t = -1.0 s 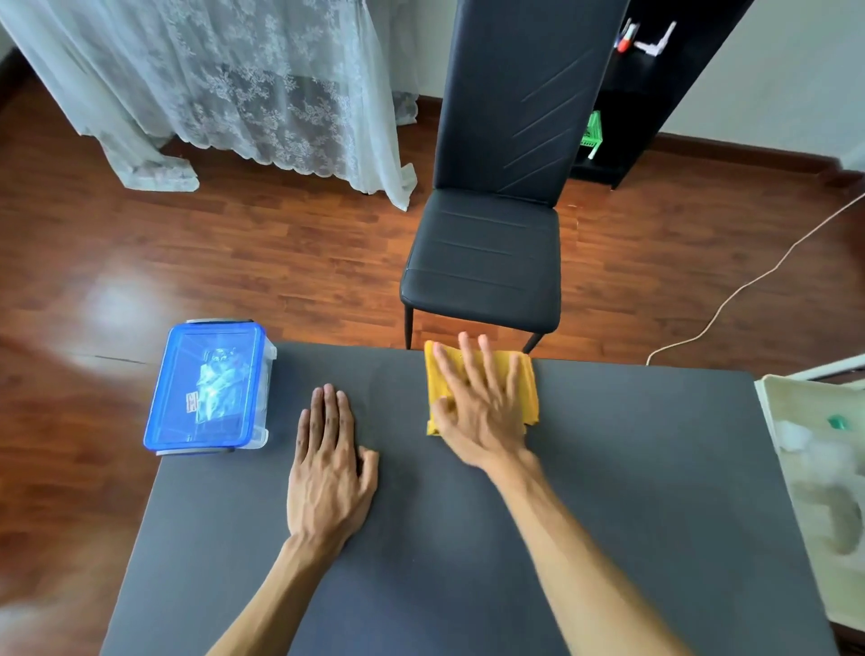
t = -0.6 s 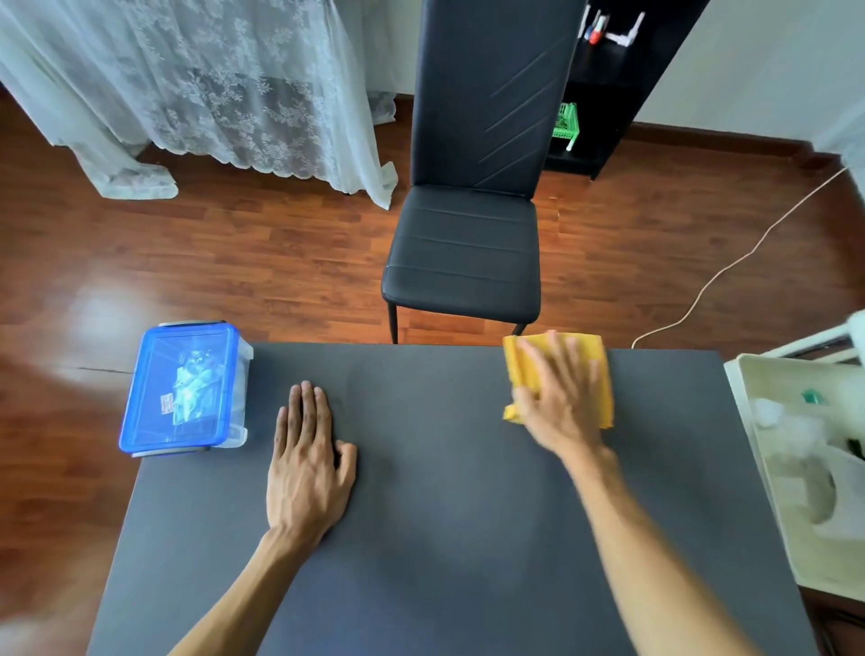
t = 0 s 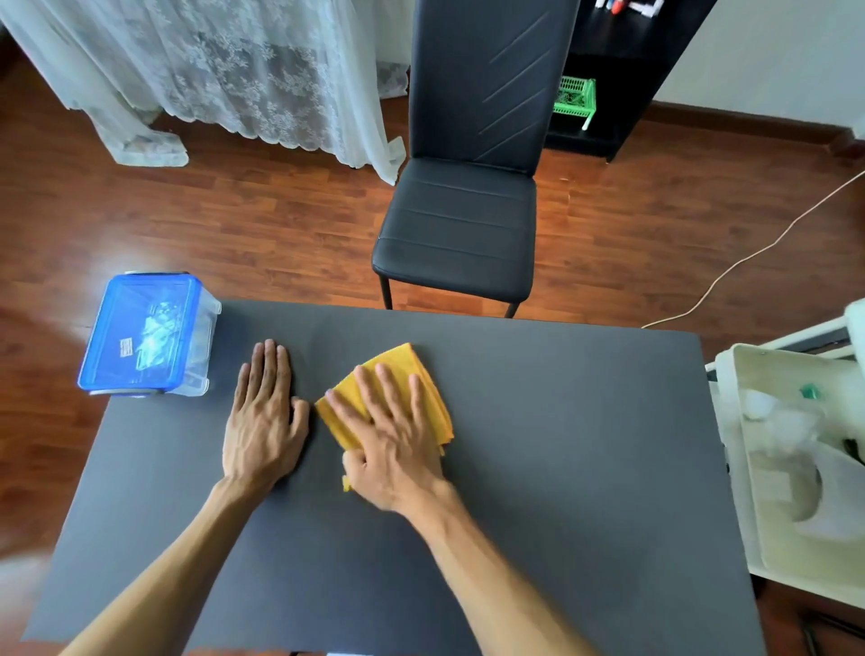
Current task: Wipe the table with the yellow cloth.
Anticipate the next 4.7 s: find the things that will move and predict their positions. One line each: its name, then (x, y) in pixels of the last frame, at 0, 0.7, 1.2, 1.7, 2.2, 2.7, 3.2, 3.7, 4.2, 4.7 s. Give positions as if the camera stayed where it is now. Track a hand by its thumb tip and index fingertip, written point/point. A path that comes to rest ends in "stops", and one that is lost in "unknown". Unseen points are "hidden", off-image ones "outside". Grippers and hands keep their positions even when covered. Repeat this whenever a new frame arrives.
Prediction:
yellow cloth: (385, 413) (353, 489) (268, 457) (288, 465) (334, 471) (498, 482) (568, 440) (583, 366) (547, 400) (514, 465)
left hand: (295, 399)/(276, 352) (277, 462)/(278, 409) (167, 498)/(183, 446) (145, 510)/(158, 454) (201, 495)/(198, 438) (372, 505)/(366, 454) (396, 499)/(387, 448) (320, 424)/(316, 378) (251, 448)/(255, 399) (237, 455)/(243, 407)
right hand: (359, 453)/(338, 392) (314, 525)/(298, 468) (234, 481)/(222, 427) (248, 481)/(249, 430) (281, 503)/(285, 446) (453, 490)/(464, 438) (523, 453)/(530, 402) (535, 371)/(551, 327) (503, 403)/(519, 360) (466, 480)/(480, 429)

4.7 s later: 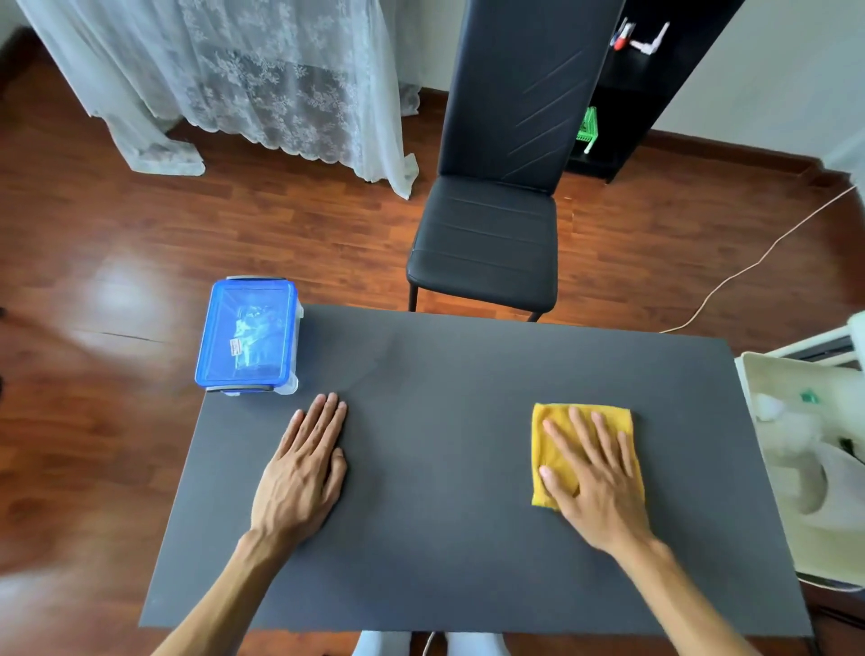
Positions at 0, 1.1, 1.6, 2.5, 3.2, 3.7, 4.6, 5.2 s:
yellow cloth: (585, 456) (445, 536) (560, 387) (510, 491) (515, 512) (510, 517) (280, 531) (188, 642)
left hand: (335, 447)/(335, 403) (336, 451)/(331, 403) (414, 462)/(394, 415) (417, 454)/(402, 412) (469, 460)/(465, 457) (464, 462)/(462, 463) (252, 499)/(268, 473) (102, 579)/(127, 573)
right hand: (542, 469)/(548, 425) (407, 574)/(396, 514) (523, 399)/(530, 357) (469, 520)/(469, 462) (542, 458)/(536, 426) (549, 468)/(541, 463) (328, 517)/(344, 506) (259, 592)/(262, 593)

